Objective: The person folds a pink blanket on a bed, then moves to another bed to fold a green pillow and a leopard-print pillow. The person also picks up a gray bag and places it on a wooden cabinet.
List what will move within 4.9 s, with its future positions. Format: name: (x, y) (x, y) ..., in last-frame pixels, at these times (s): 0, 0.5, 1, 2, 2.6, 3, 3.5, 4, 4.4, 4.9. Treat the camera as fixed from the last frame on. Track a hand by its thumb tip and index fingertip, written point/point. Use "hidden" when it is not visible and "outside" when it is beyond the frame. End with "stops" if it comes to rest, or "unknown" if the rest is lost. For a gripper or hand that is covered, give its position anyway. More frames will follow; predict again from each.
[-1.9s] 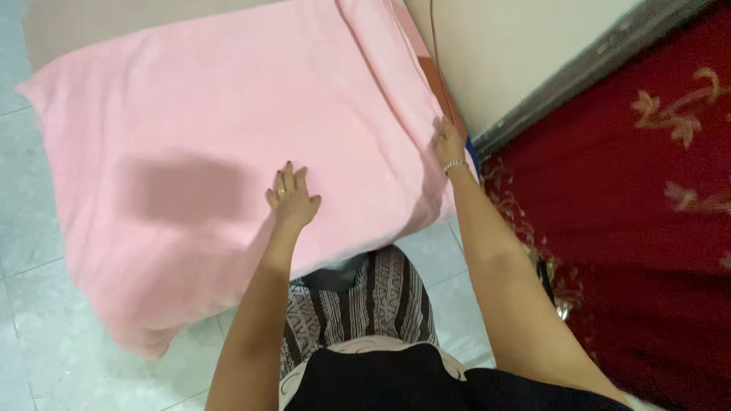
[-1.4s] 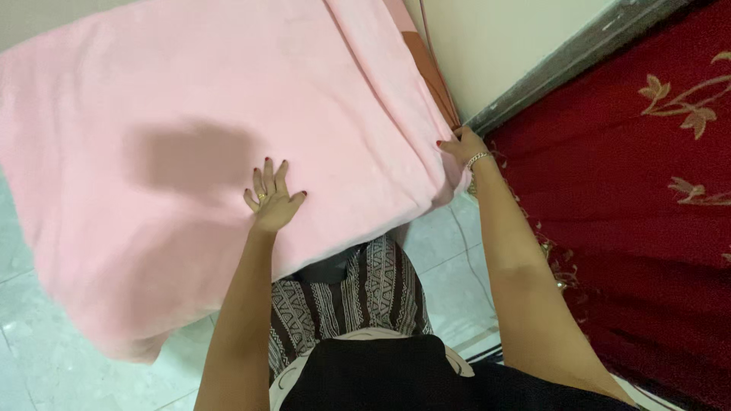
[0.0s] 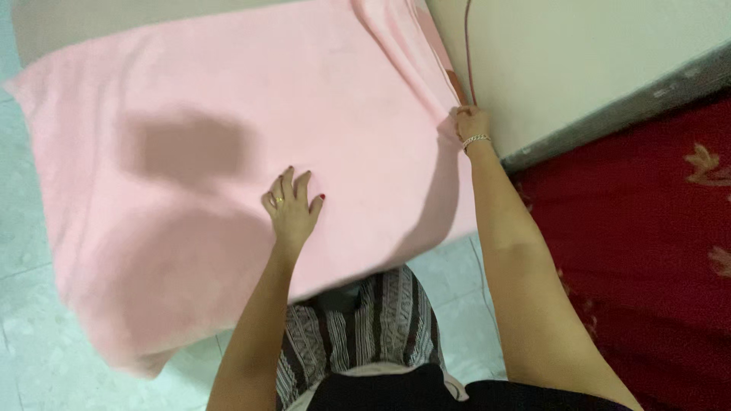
pink blanket: (251, 166) (257, 171) (260, 165) (282, 164) (282, 164) (294, 167) (289, 170) (284, 173) (278, 180) (278, 177)
left hand: (320, 198)/(306, 174) (324, 190)/(309, 169) (307, 104)/(289, 82) (306, 96)/(292, 76) (89, 188)/(70, 184) (88, 237)/(68, 244) (96, 273)/(76, 274) (109, 347)/(109, 346) (103, 352)/(75, 357) (86, 272)/(73, 265)
right hand: (461, 110)/(457, 111) (454, 101)/(458, 106) (445, 38)/(440, 38) (347, 46)/(354, 27) (377, 80)/(391, 64) (339, 153)/(344, 130) (348, 196)/(358, 170) (354, 253)/(360, 221) (362, 261)/(368, 230) (310, 223)/(324, 206)

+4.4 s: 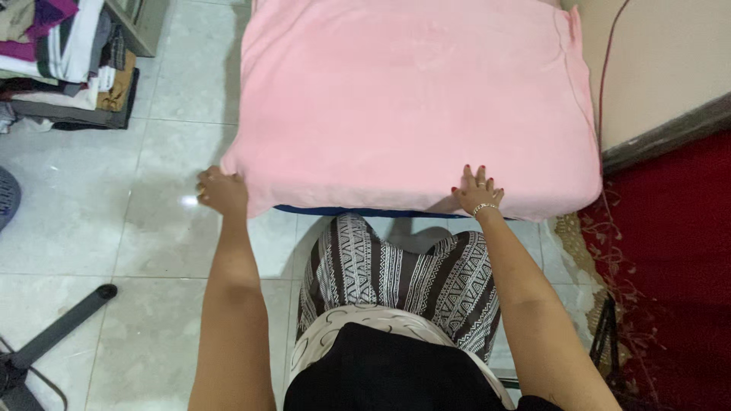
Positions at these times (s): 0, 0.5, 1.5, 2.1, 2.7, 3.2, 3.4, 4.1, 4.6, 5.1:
pink blanket: (411, 97) (412, 95) (415, 102) (417, 113) (419, 98) (419, 98) (419, 98) (406, 97) (392, 97) (391, 96)
left hand: (235, 176)/(216, 171) (256, 106)/(250, 97) (260, 14)/(254, 13) (266, 3)/(263, 6) (293, 47)/(284, 28) (278, 145)/(268, 124) (255, 155)/(237, 135) (299, 164)/(276, 143) (360, 165)/(349, 138) (357, 153)/(349, 139)
right hand: (453, 189)/(467, 165) (425, 139)/(440, 131) (342, 72)/(356, 55) (342, 74)/(356, 57) (346, 86)/(358, 66) (354, 166)/(359, 143) (368, 194)/(369, 167) (438, 217)/(441, 214) (478, 218)/(477, 216) (519, 190)/(526, 183)

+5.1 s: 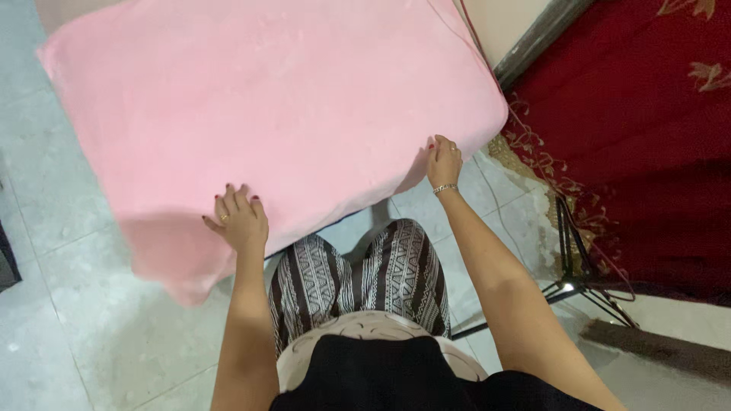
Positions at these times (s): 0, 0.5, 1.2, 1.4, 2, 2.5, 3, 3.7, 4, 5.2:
left hand: (258, 197)/(243, 186) (324, 138)/(310, 113) (323, 137)/(310, 113) (322, 137)/(309, 113) (321, 139)/(309, 114) (317, 75)/(308, 59) (323, 70)/(312, 54) (313, 22)/(300, 1) (313, 23)/(301, 4) (311, 27)/(301, 12)
right hand: (432, 147)/(436, 137) (368, 134)/(367, 110) (437, 111)/(442, 89) (477, 90)/(483, 83) (432, 72)/(439, 54) (371, 64)/(377, 46) (438, 35)/(447, 24) outside outside outside

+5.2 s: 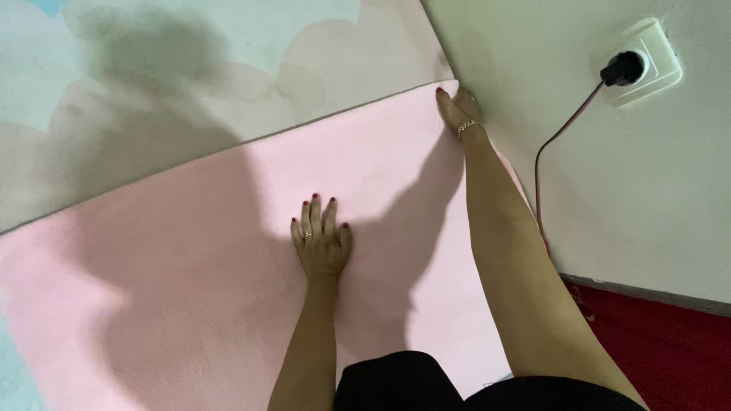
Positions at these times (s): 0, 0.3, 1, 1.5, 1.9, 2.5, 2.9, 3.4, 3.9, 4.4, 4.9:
pink blanket: (291, 285) (287, 285) (284, 286) (288, 289) (288, 289) (291, 278) (296, 284) (296, 284) (296, 284) (296, 284) (317, 269)
left hand: (343, 225)/(330, 201) (342, 227)/(331, 202) (343, 227)/(331, 202) (345, 225)/(332, 200) (344, 229)/(332, 203) (344, 224)/(332, 200) (346, 229)/(331, 204) (387, 316)/(374, 290) (365, 370)/(346, 348) outside outside
right hand: (440, 95)/(465, 88) (449, 144)/(472, 127) (448, 129)/(466, 117) (439, 106)/(459, 101) (444, 119)/(467, 103) (490, 192)/(512, 187) (509, 240)/(530, 223) (510, 294)/(528, 276) (430, 345)/(444, 317) (424, 375)/(439, 347) (384, 398)/(398, 363)

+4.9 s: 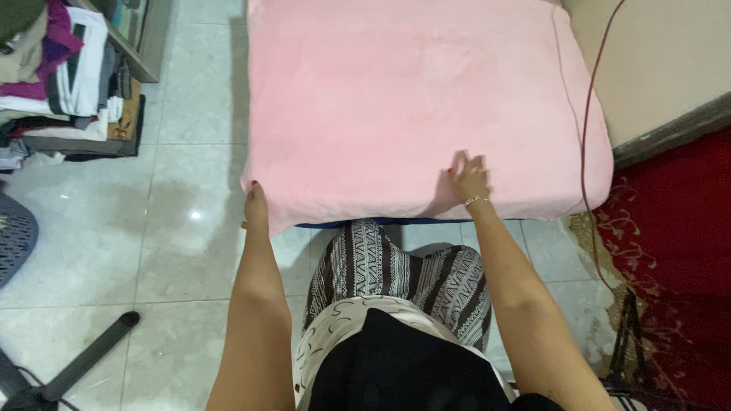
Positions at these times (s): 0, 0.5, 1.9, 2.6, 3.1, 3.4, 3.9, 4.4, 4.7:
left hand: (255, 183)/(253, 189) (245, 185)/(237, 184) (385, 119)/(379, 94) (378, 78)/(372, 55) (281, 45)/(261, 30) (357, 38)/(350, 16) outside outside (283, 12)/outside
right hand: (448, 176)/(467, 158) (429, 185)/(447, 160) (426, 121)/(435, 104) (395, 76)/(403, 58) (404, 57)/(416, 48) (385, 41)/(394, 24) stops

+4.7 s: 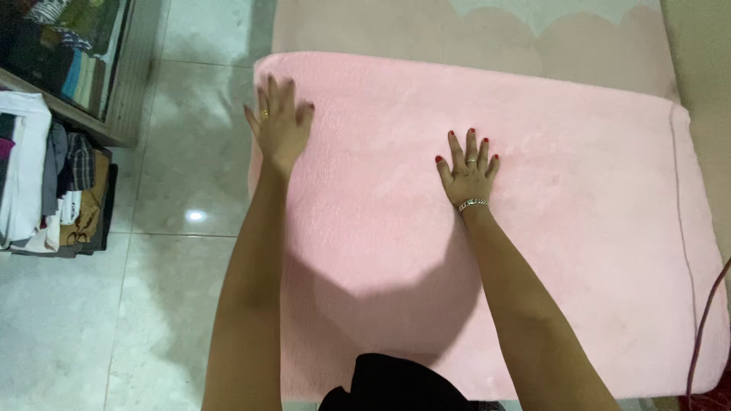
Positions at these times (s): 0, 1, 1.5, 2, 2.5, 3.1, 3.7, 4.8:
left hand: (301, 105)/(281, 81) (265, 300)/(236, 284) (325, 396)/(299, 368) (336, 403)/(328, 349) (337, 403)/(330, 344) (391, 348)/(380, 315) (385, 336)/(377, 305) outside
right hand: (438, 158)/(453, 132) (539, 347)/(556, 322) (502, 399)/(527, 372) (500, 397)/(523, 362) (482, 402)/(500, 352) (481, 394)/(513, 337) (486, 368)/(515, 334) outside

